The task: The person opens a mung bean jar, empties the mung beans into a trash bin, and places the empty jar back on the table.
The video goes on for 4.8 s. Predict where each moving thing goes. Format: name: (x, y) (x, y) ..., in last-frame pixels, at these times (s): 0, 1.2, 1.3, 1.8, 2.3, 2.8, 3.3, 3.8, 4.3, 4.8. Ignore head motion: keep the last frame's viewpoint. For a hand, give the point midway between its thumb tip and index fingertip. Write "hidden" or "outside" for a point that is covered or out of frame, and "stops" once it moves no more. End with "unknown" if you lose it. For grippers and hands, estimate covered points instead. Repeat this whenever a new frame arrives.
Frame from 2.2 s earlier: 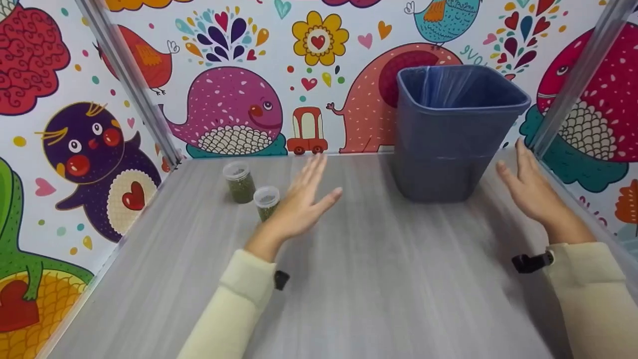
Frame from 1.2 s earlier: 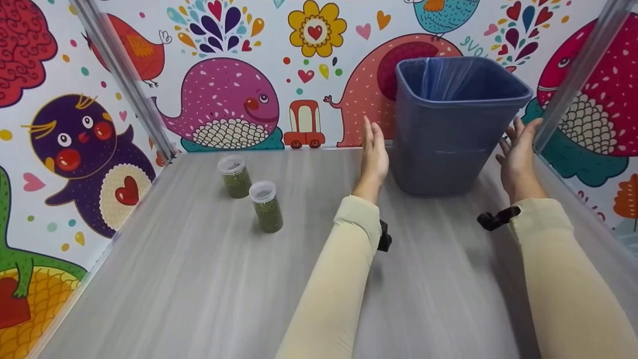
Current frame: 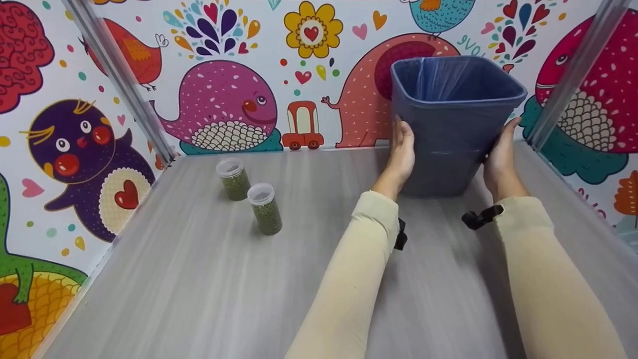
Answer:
blue plastic trash bin: (450, 126) (413, 132) (411, 133) (394, 136) (377, 142) (367, 149) (362, 157) (359, 161) stops
left hand: (399, 122) (366, 133) (362, 133) (345, 137) (325, 144) (315, 153) (307, 163) (305, 168) stops
right hand: (507, 119) (466, 130) (461, 132) (443, 135) (424, 143) (417, 149) (412, 157) (411, 159) stops

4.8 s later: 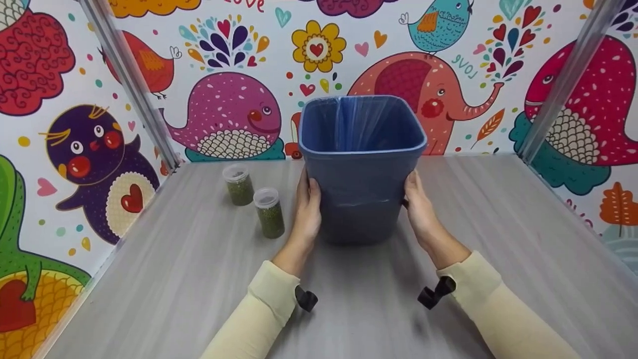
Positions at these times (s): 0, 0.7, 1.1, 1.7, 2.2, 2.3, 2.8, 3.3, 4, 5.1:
lidded clear jar of mung beans: (269, 213) (269, 213) (269, 213) (270, 213) (270, 215) (270, 217) (274, 222) (283, 233) (317, 248) (345, 253)
left hand: (308, 174) (269, 159) (248, 171) (269, 201) (274, 209) (276, 211) (283, 222) (293, 236) (329, 254) (358, 261)

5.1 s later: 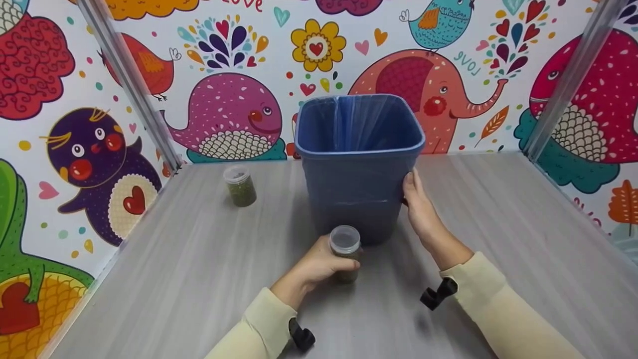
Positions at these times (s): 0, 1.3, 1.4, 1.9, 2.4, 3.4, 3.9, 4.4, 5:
right hand: (409, 170) (368, 200) (353, 213) (330, 239) (325, 247) (326, 249) (327, 251) stops

